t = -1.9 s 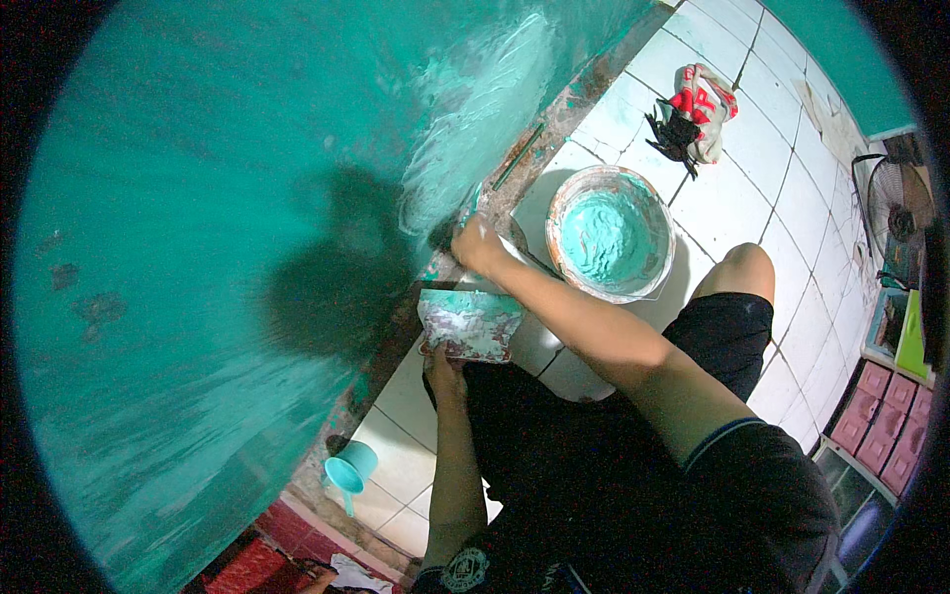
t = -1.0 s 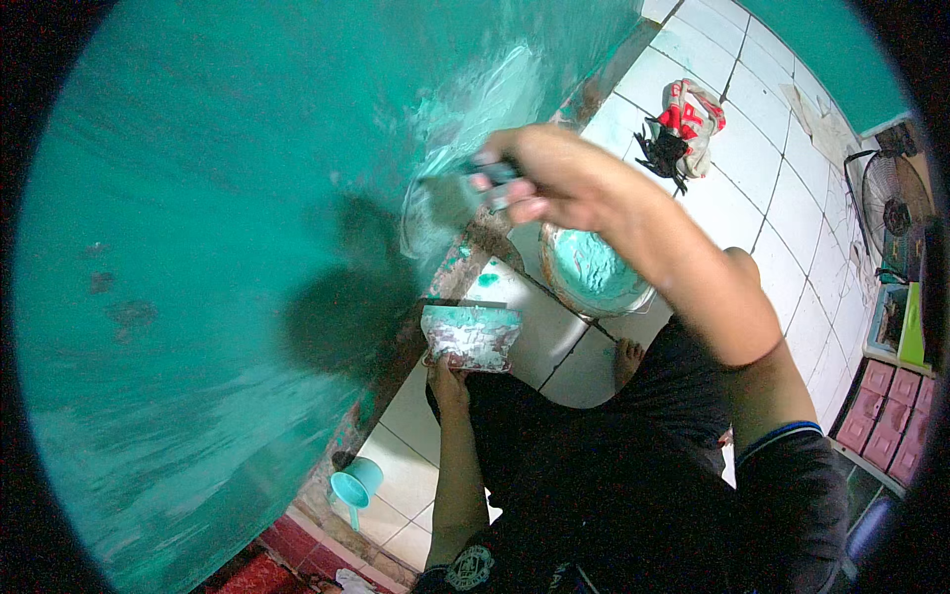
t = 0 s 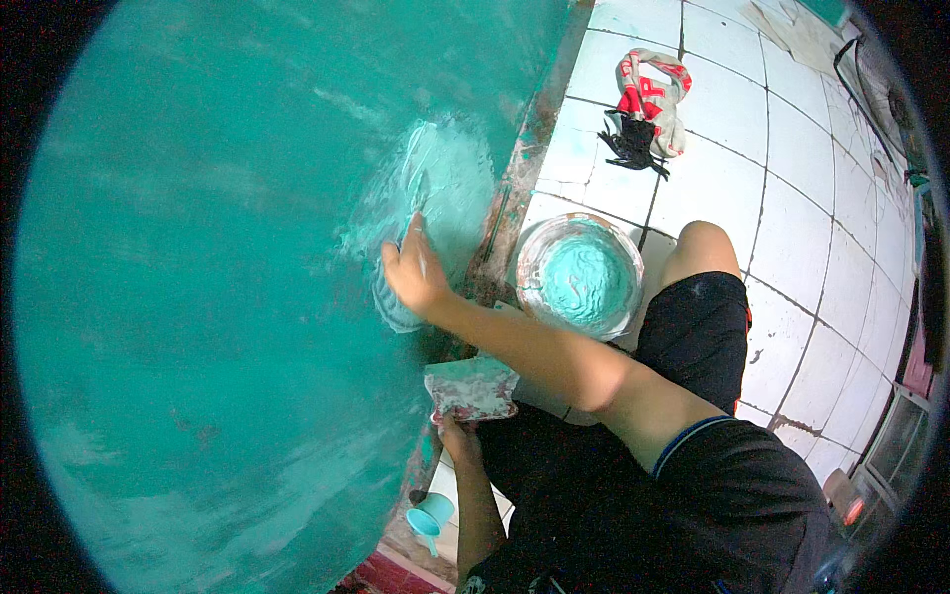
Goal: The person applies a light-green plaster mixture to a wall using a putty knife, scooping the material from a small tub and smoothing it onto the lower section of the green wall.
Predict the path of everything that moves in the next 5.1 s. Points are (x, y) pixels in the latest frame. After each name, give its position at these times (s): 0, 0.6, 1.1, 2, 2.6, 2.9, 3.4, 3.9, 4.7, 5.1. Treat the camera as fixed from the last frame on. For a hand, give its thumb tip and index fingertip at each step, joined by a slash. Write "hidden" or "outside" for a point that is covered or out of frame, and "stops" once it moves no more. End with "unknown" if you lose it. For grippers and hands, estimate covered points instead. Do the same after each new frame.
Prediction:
narrow putty knife with blue-black handle: (419, 200) (411, 180) (438, 189) (427, 185) (451, 147) (456, 155) (494, 197) (462, 207) (497, 190) (491, 195)
right hand: (400, 237)/(429, 217) (390, 226)/(420, 189) (409, 245)/(440, 207) (412, 235)/(437, 193) (434, 199)/(456, 164) (446, 201)/(460, 166) (468, 217)/(477, 212) (450, 224)/(463, 224) (475, 207)/(484, 197) (465, 217)/(471, 216)

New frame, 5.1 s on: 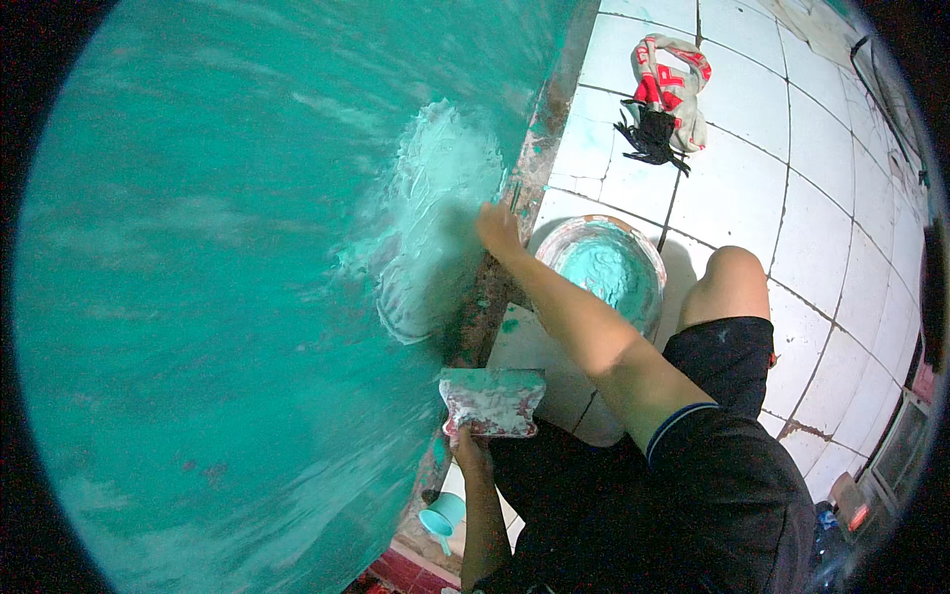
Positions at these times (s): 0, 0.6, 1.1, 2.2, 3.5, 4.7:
narrow putty knife with blue-black handle: (503, 193) (512, 197) (455, 240) (611, 289) hidden hidden
wide red plaster-covered scraper: (491, 401) (511, 382) (497, 395) (496, 378) (530, 160) (496, 133)
left hand: (469, 423)/(467, 416) (486, 402)/(485, 392) (478, 413)/(471, 401) (472, 406)/(468, 392) (228, 507)/(204, 514) (504, 475)/(505, 474)
right hand: (476, 218)/(483, 216) (491, 231)/(494, 222) (446, 280)/(448, 268) (628, 305)/(636, 293) (530, 171)/(543, 160) (504, 162)/(502, 133)

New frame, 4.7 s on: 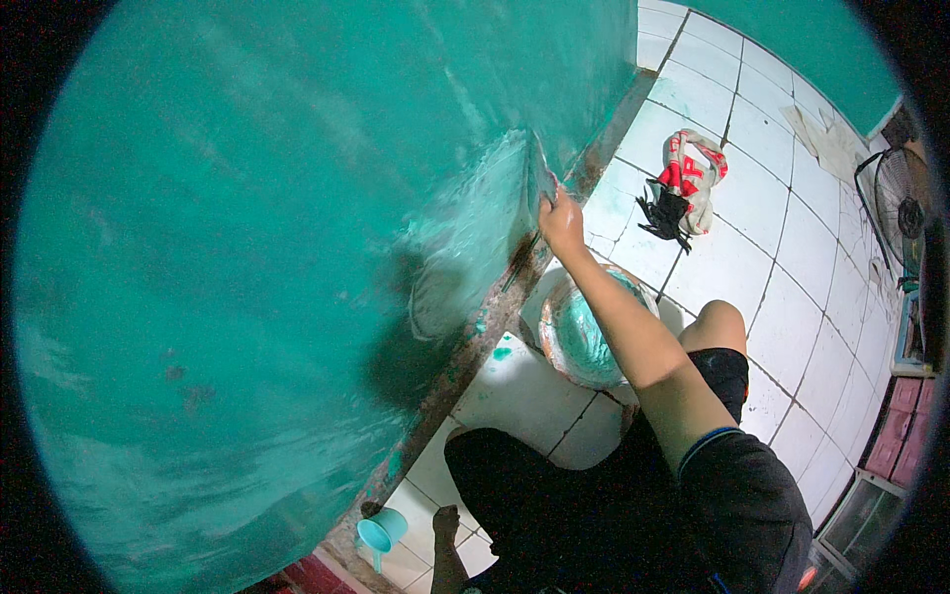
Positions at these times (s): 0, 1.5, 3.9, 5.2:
wide red plaster-covered scraper: (540, 175) (530, 176) (506, 294) (478, 357)
left hand: (450, 507)/(451, 507) (454, 483)/(440, 491) (432, 448)/(428, 448) (498, 393)/(510, 388)
right hand: (540, 201)/(545, 177) (547, 201)/(548, 183) (528, 275)/(512, 271) (623, 322)/(619, 316)

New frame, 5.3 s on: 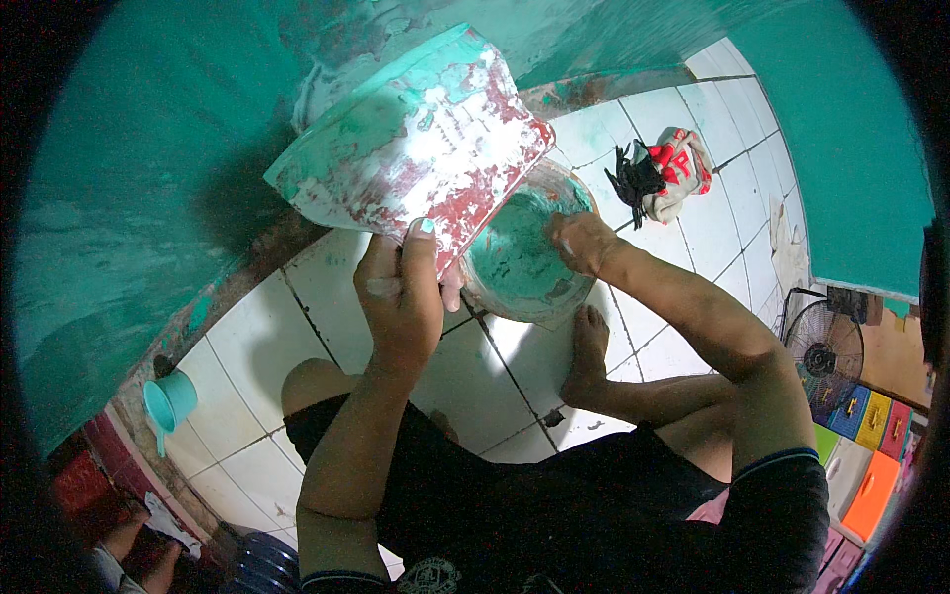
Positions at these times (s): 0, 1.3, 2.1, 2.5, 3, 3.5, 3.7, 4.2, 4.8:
narrow putty knife with blue-black handle: (543, 238) (560, 248) (599, 240) (667, 197) outside outside outside outside outside
wide red plaster-covered scraper: (416, 151) (429, 145) (430, 149) (420, 152) (346, 213) (392, 191) (400, 186) (417, 173) (423, 172)
left hand: (423, 224)/(439, 232) (426, 213)/(439, 228) (426, 221)/(440, 240) (419, 229)/(435, 244) (354, 317)/(372, 315) (397, 294)/(423, 293) (405, 269)/(424, 273) (424, 249)/(438, 260) (425, 242)/(443, 264)
right hand: (566, 248)/(559, 239) (589, 263)/(578, 246) (632, 252)/(623, 240) (694, 226)/(678, 218) (610, 32)/(599, 44) outside outside outside outside

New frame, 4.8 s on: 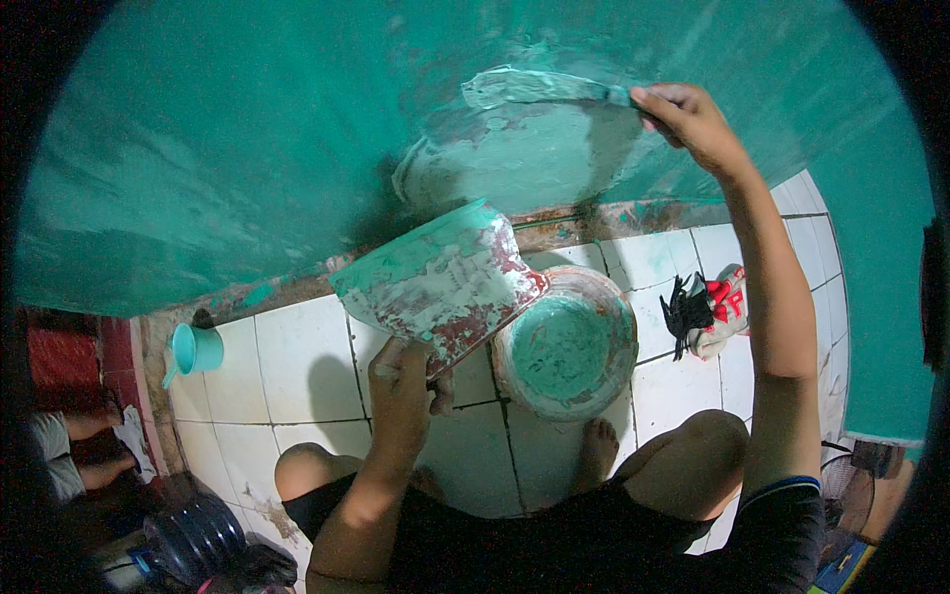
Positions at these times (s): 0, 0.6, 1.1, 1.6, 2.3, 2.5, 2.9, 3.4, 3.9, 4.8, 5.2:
narrow putty knife with blue-black handle: (576, 89) (620, 99) (568, 335) (563, 357) (566, 338) (563, 342) (573, 347) (591, 351) (606, 332) (548, 101) (570, 116)
wide red plaster-covered scraper: (441, 281) (436, 282) (420, 289) (422, 293) (416, 294) (417, 294) (420, 291) (415, 287) (411, 284) (403, 289) (403, 288)
left hand: (425, 336)/(436, 356) (419, 338)/(430, 350) (391, 339)/(405, 351) (389, 340)/(409, 353) (383, 344)/(402, 352) stops
right hand: (637, 95)/(652, 125) (686, 128)/(680, 141) (586, 336)/(587, 332) (576, 356)/(578, 353) (567, 343)/(580, 343) (563, 348)/(576, 342) (584, 340)/(603, 348) (625, 339)/(633, 353) (642, 345)/(638, 336) (607, 102)/(630, 126) (627, 126)/(656, 150)

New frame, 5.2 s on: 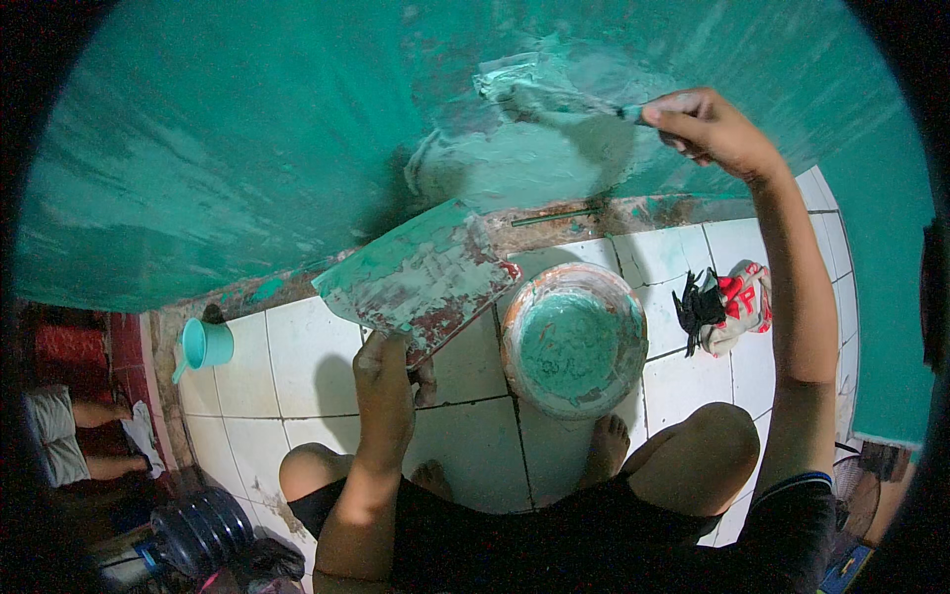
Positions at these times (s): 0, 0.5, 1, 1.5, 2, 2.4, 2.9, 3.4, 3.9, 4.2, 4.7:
narrow putty knife with blue-black handle: (586, 104) (586, 87) (554, 84) (549, 90) (542, 98) (594, 84) (590, 91) (580, 83) (562, 73) (555, 119) (578, 104)
right hand: (644, 114)/(672, 139) (643, 101)/(656, 128) (611, 83)/(628, 108) (604, 91)/(627, 117) (610, 95)/(629, 118) (647, 100)/(661, 126) (643, 98)/(657, 123) (637, 87)/(659, 114) (625, 76)/(648, 104) (609, 115)/(622, 135) (636, 97)/(666, 125)

